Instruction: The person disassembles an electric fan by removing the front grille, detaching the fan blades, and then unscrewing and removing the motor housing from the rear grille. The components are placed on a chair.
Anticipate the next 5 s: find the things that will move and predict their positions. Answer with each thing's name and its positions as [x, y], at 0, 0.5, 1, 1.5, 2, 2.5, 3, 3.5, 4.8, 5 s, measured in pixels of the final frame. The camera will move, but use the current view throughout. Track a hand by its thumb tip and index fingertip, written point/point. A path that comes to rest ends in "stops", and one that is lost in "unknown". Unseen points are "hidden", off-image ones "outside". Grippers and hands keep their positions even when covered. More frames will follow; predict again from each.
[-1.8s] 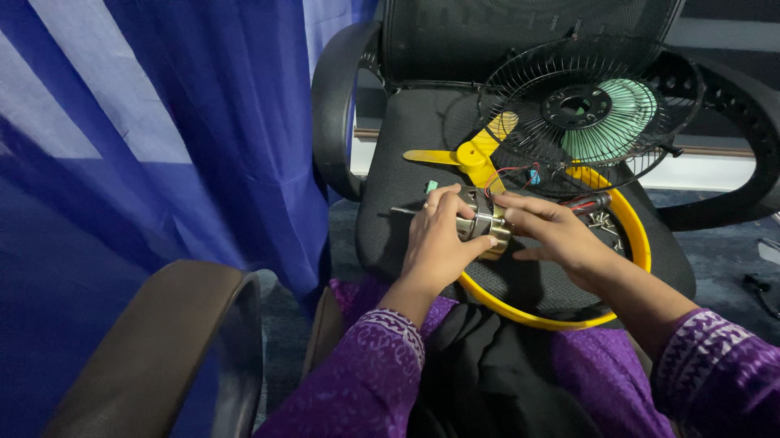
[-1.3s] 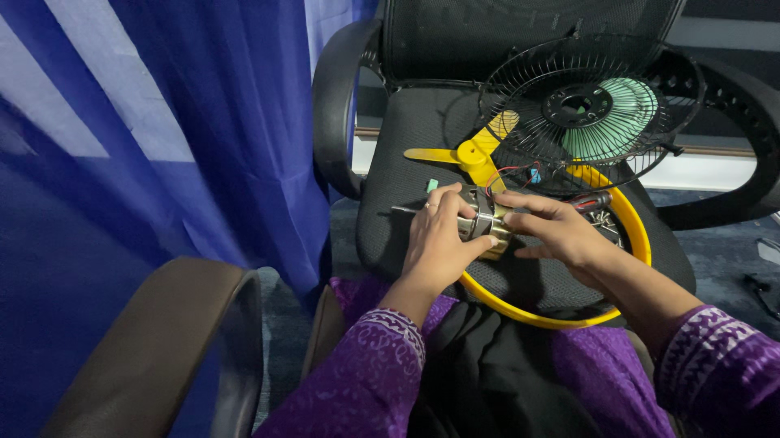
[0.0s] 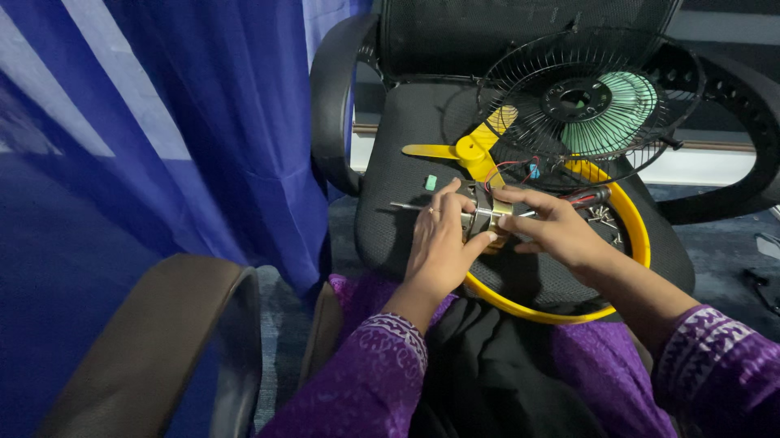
left hand: [493, 236]/[469, 201] [493, 239]/[467, 205] [490, 233]/[464, 201] [488, 234]/[462, 203] [488, 234]/[463, 202] [489, 234]/[461, 202] [490, 234]/[460, 190] [489, 235]/[458, 194] [359, 214]/[368, 211] [368, 224]/[374, 216]
right hand: [506, 219]/[494, 196] [511, 214]/[496, 197] [512, 210]/[516, 191] [586, 206]/[594, 193] [592, 229]/[601, 218] [568, 215]/[575, 208] [510, 215]/[500, 188] [499, 215]/[503, 199] [473, 240]/[500, 182] [467, 248]/[498, 177]

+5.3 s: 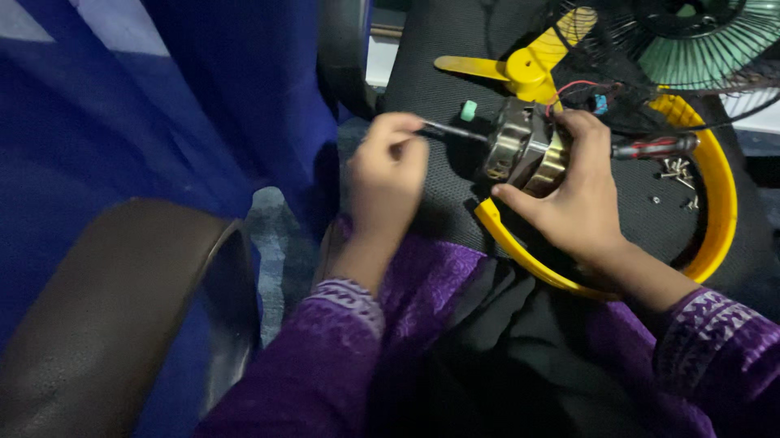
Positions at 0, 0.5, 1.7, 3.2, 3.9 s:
metal fan motor: [526, 151] [529, 145] [554, 138] [544, 167] [535, 170]
left hand: [412, 142]/[415, 128] [523, 150]/[505, 106] [567, 144]/[533, 85] [543, 126]/[558, 115] [544, 151]/[543, 120]
right hand: [502, 191]/[563, 113] [534, 182]/[569, 126] [566, 170]/[587, 135] [576, 135]/[584, 109] [563, 149]/[546, 136]

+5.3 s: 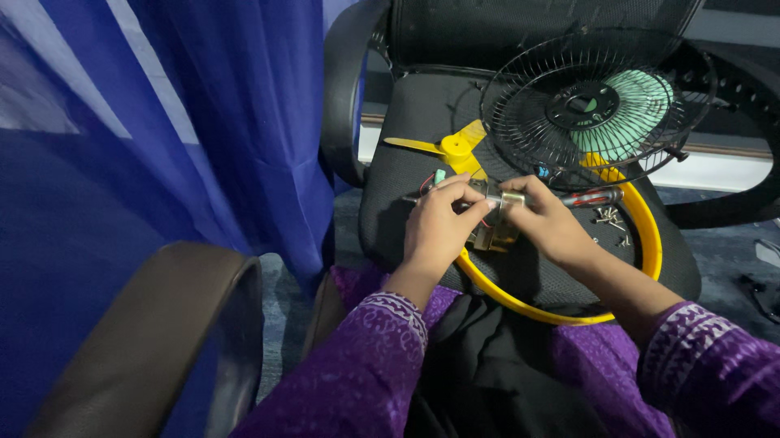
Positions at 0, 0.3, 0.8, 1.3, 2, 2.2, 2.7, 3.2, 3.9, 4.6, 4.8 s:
right hand: [509, 207]/[503, 194] [510, 194]/[500, 187] [520, 196]/[512, 178] [517, 202]/[510, 189] [523, 194]/[523, 193] [519, 201]/[517, 191] [519, 210]/[516, 190] [516, 215]/[521, 190] [520, 197]/[504, 184] [518, 208]/[503, 189] [526, 205]/[505, 186]

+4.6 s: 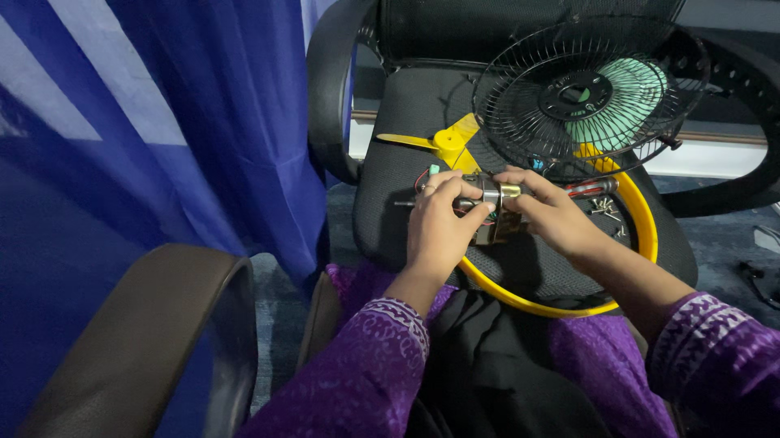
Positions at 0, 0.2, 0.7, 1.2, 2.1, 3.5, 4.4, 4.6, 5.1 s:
left hand: [489, 209]/[474, 197] [491, 204]/[476, 194] [505, 214]/[475, 189] [500, 222]/[476, 192] stops

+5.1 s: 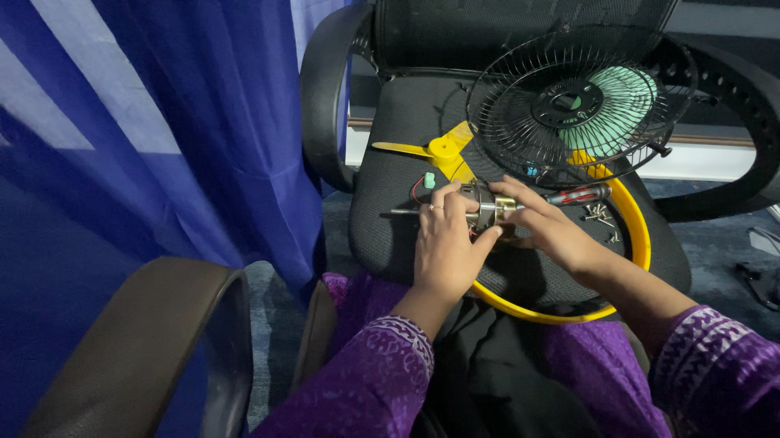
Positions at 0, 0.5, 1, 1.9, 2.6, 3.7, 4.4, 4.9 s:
metal fan motor: [485, 212] [485, 211] [485, 212] [485, 212] [484, 211] [508, 162] [502, 174] [492, 204]
left hand: [497, 233]/[470, 204] [498, 233]/[470, 203] [497, 233]/[470, 204] [498, 233]/[470, 205] [497, 231]/[470, 204] [530, 162]/[493, 135] [522, 169]/[488, 145] [509, 200]/[477, 179]
right hand: [512, 215]/[491, 188] [512, 210]/[494, 190] [510, 213]/[492, 190] [509, 208]/[491, 191] [509, 209]/[492, 191] [581, 163]/[560, 159] [579, 293]/[604, 294] [559, 311]/[580, 300]

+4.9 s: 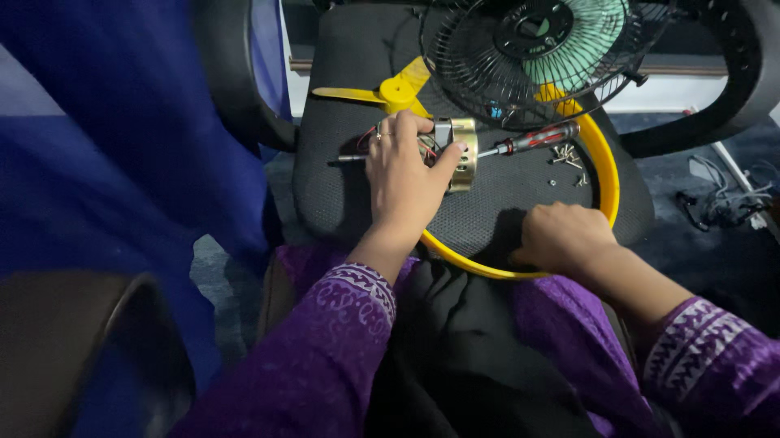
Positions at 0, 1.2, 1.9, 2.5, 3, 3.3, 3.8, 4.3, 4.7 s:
left hand: [459, 148]/[423, 126] [452, 152]/[417, 131] [451, 155]/[415, 133] [457, 161]/[421, 134] [431, 157]/[411, 141] [426, 154]/[410, 141] [406, 131]/[400, 132] [464, 126]/[454, 127] [457, 146]/[445, 127]
right hand: [514, 262]/[536, 249] [559, 172]/[561, 167] [556, 162]/[552, 156] [477, 129]/[467, 115] [461, 142]/[449, 130] [453, 146]/[448, 134] [466, 147]/[452, 131] [470, 146]/[459, 134] [530, 165]/[539, 154]

